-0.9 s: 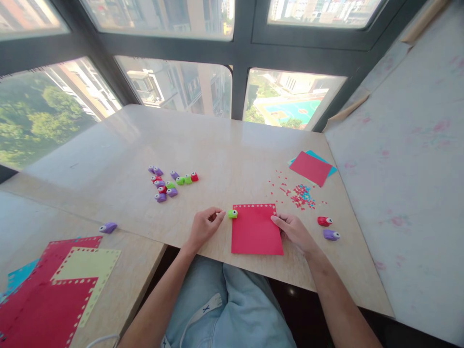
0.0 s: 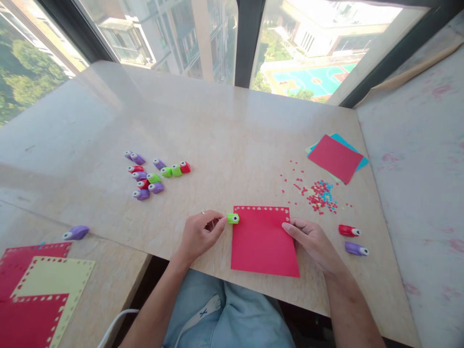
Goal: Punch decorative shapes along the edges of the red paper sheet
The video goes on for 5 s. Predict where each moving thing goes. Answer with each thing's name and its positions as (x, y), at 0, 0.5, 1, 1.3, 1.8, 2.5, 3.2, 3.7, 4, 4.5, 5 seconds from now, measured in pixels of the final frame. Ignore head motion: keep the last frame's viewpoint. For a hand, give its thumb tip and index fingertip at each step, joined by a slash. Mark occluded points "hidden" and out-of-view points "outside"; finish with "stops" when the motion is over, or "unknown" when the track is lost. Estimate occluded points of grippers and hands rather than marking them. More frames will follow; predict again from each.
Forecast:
red paper sheet with punched edge: (264, 241) (261, 240) (261, 240) (262, 241) (262, 240) (261, 242) (262, 240) (261, 240) (261, 238) (267, 237) (274, 241)
green craft punch: (233, 218) (233, 218) (233, 219) (234, 218) (234, 220) (235, 219) (234, 219) (234, 221) (234, 221) (228, 214) (227, 211)
left hand: (225, 219)/(224, 223) (229, 215)/(223, 224) (235, 216)/(224, 224) (239, 217)/(225, 223) (241, 219)/(226, 224) (242, 220)/(230, 221) (242, 221)/(230, 219) (243, 222)/(226, 217) (241, 223)/(228, 219) (234, 208)/(221, 209) (230, 217)/(226, 215)
right hand: (283, 226)/(282, 234) (281, 225)/(277, 231) (282, 228)/(278, 233) (282, 229)/(278, 232) (283, 230)/(279, 233) (282, 232)/(279, 234) (281, 231)/(278, 234) (280, 231)/(276, 231) (281, 231)/(277, 231) (292, 236)/(286, 231) (304, 245)/(299, 245)

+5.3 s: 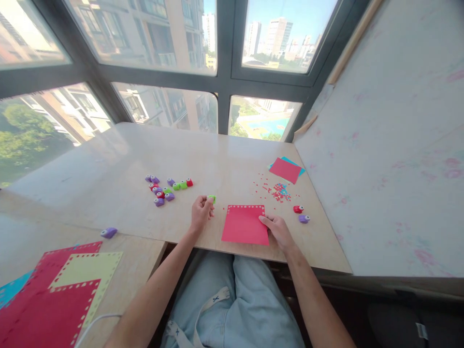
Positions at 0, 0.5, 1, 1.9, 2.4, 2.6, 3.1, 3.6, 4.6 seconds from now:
red paper sheet with punched edge: (246, 224) (229, 230) (227, 229) (214, 227) (247, 212) (233, 217) (265, 208) (255, 213) (248, 209)
green craft punch: (211, 198) (201, 195) (200, 195) (189, 195) (191, 195) (189, 195) (190, 195) (204, 195) (299, 221)
left hand: (213, 198)/(211, 202) (201, 194)/(201, 199) (200, 194)/(200, 200) (187, 196)/(192, 204) (187, 196)/(190, 201) (187, 197)/(189, 199) (187, 197)/(190, 198) (200, 196)/(202, 200) (298, 226)/(297, 223)
right hand: (260, 217)/(259, 223) (245, 226)/(242, 229) (242, 232)/(241, 234) (228, 235)/(225, 235) (251, 228)/(255, 229) (244, 231)/(245, 231) (265, 224)/(270, 224) (268, 224)/(267, 223) (268, 223)/(262, 225)

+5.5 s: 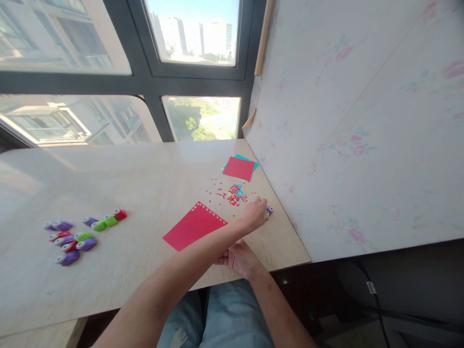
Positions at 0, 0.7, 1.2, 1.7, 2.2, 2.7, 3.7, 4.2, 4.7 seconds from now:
red paper sheet with punched edge: (196, 230) (196, 230) (195, 244) (189, 242) (190, 240) (190, 234) (190, 226) (189, 226) (186, 228)
purple craft punch: (87, 245) (87, 245) (87, 245) (90, 245) (118, 239) (149, 226) (161, 226) stops
left hand: (267, 218)/(265, 208) (250, 200)/(250, 192) (108, 249)/(108, 244) (98, 253)/(86, 245) (128, 237)/(119, 234) (150, 231)/(147, 217) (160, 230)/(164, 223) stops
right hand: (218, 241)/(214, 240) (218, 242)/(220, 243) (211, 249)/(212, 246) (202, 237)/(209, 241) (206, 232)/(212, 238) (206, 221)/(210, 227) (202, 212)/(204, 216) (201, 212)/(204, 215) (199, 215)/(202, 215)

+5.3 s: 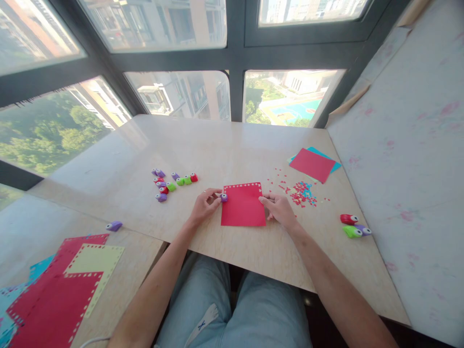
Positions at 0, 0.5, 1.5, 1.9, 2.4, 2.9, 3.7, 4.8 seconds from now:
left hand: (221, 199)/(222, 193) (220, 196)/(220, 194) (214, 195)/(216, 197) (213, 198)/(214, 202) (210, 195)/(212, 198) (214, 196)/(214, 202) (227, 193)/(217, 203) (227, 195)/(218, 202)

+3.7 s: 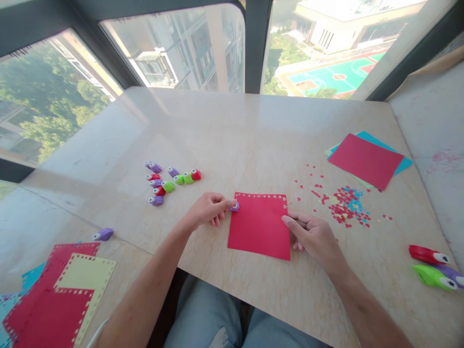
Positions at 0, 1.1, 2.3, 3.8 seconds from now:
red paper sheet with punched edge: (260, 225) (260, 225) (268, 221) (267, 222)
purple craft punch: (234, 206) (235, 207) (217, 196) (216, 194)
left hand: (238, 202)/(225, 214) (239, 204)/(227, 212) (222, 200)/(216, 198) (221, 198)/(215, 197)
right hand: (284, 217)/(279, 216) (283, 217)/(278, 216) (296, 218)/(290, 220) (295, 219)/(291, 219)

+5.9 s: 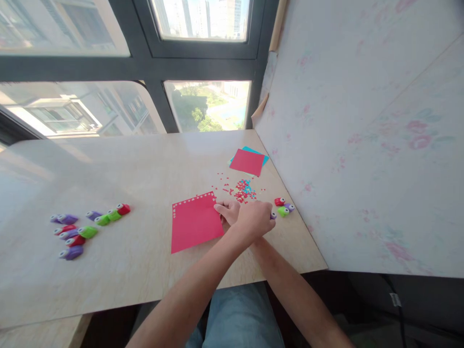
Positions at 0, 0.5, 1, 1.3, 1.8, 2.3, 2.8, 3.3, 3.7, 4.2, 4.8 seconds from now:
purple craft punch: (72, 252) (72, 252) (72, 252) (72, 252) (72, 252) (65, 261) (66, 256) (59, 260) (52, 264) stops
red craft punch: (75, 241) (75, 241) (75, 241) (75, 241) (75, 241) (75, 241) (75, 241) (80, 259) (139, 249) (158, 243) (167, 230)
left hand: (268, 221)/(266, 218) (276, 216)/(274, 209) (223, 201)/(217, 209) (120, 228)/(118, 233) (71, 262)/(48, 264) (76, 259)/(68, 255) (81, 247)/(69, 243) (92, 248)/(85, 254) (144, 246)/(142, 246) (159, 250)/(164, 242) (168, 236)/(168, 229)

